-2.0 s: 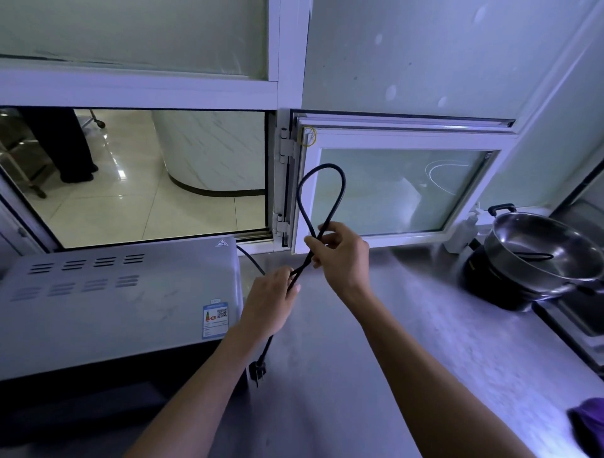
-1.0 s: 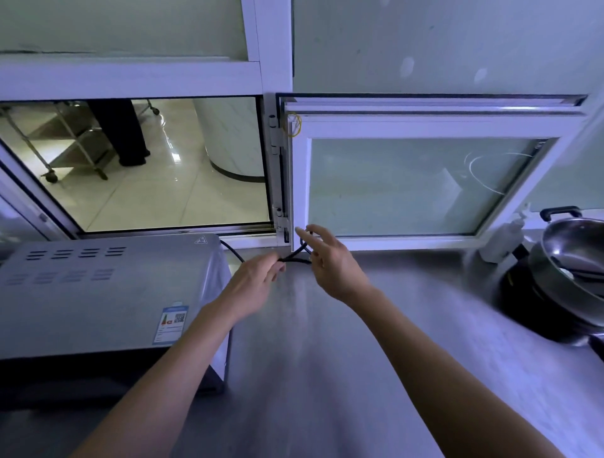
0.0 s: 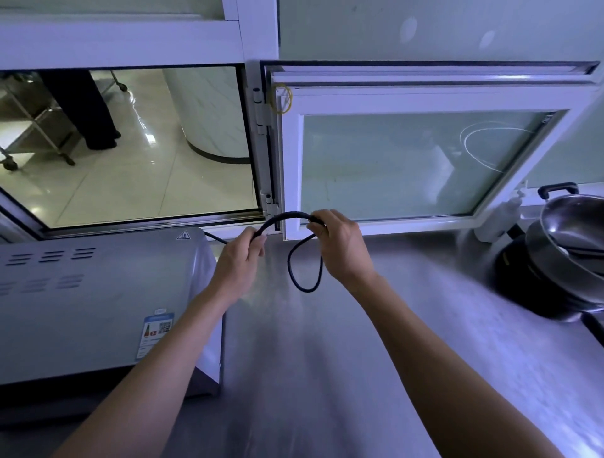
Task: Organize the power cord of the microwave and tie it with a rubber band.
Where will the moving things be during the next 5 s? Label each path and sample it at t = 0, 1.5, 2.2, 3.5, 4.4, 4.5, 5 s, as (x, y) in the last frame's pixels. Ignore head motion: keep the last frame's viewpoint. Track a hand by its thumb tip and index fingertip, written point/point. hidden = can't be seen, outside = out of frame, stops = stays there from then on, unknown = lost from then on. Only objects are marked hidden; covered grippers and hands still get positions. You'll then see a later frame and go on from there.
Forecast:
black power cord: (283, 218) (256, 235) (240, 184) (237, 193) (259, 249) stops
yellow rubber band: (283, 99) (283, 99) (283, 99) (282, 138) (314, 243) stops
left hand: (259, 236)/(258, 253) (261, 239)/(264, 250) (242, 186)/(246, 200) (241, 193)/(245, 205) (263, 250)/(261, 265) stops
right hand: (313, 223)/(314, 224) (278, 202)/(269, 210) (285, 132)/(285, 128) (288, 128)/(291, 136) (323, 236)/(322, 247) (321, 237)/(322, 246) (316, 247)/(321, 252)

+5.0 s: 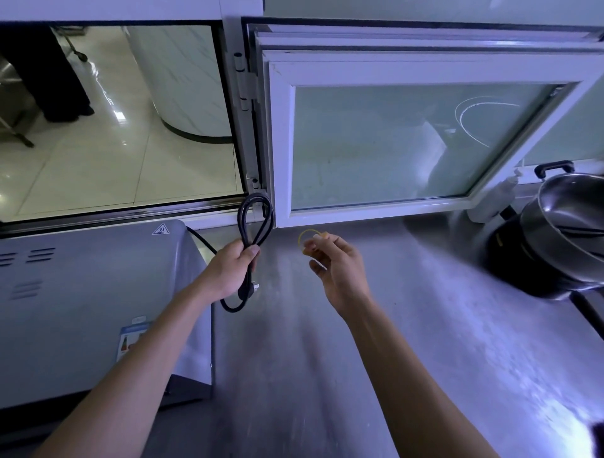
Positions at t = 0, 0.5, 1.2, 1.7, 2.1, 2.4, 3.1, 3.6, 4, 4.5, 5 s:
black power cord: (250, 246) (251, 249) (250, 253) (250, 253) (250, 253) (251, 253) (252, 259) (256, 257) (257, 252) (251, 249) (247, 251)
yellow rubber band: (310, 240) (318, 237) (320, 239) (327, 251) (323, 260) (327, 260) (301, 235) (265, 228) (260, 244) (256, 242) (258, 256)
left hand: (254, 246)/(249, 262) (254, 249)/(249, 265) (253, 251)/(251, 266) (253, 250)/(252, 266) (257, 250)/(252, 267) (254, 251)/(253, 268) (255, 258)/(248, 273) (260, 261)/(255, 271) (260, 256)/(260, 266) (253, 248)/(251, 259) (252, 251)/(249, 265)
right hand: (313, 239)/(319, 245) (321, 237)/(318, 243) (329, 233)/(322, 244) (327, 243)/(331, 251) (329, 247)/(327, 261) (331, 247)/(318, 242) (293, 245)/(304, 217) (260, 242)/(267, 215) (257, 244)/(267, 239) (278, 251)/(266, 241) (282, 277)/(275, 260)

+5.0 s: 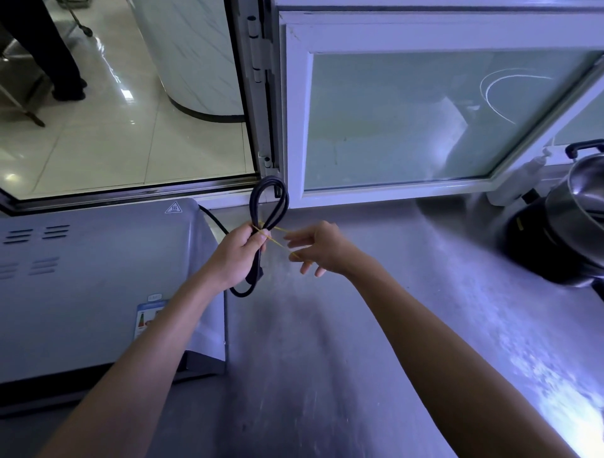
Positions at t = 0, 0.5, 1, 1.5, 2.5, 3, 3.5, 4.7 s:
black power cord: (261, 230) (259, 228) (260, 228) (266, 237) (283, 254) (284, 252) (285, 246) (266, 249)
yellow rubber band: (272, 236) (280, 239) (284, 231) (292, 247) (284, 253) (285, 251) (286, 246) hidden
left hand: (265, 231)/(263, 245) (261, 228)/(266, 242) (266, 229)/(265, 246) (271, 240)/(267, 247) (275, 255)/(272, 257) (274, 257)/(276, 249) (277, 252)/(285, 241) (252, 253)/(260, 244)
right hand: (296, 257)/(289, 241) (299, 258)/(302, 267) (325, 220)/(305, 224) (314, 229)/(297, 222) (298, 238)/(297, 249) (305, 249)/(305, 243) (318, 242)/(309, 237) (301, 241)/(298, 238)

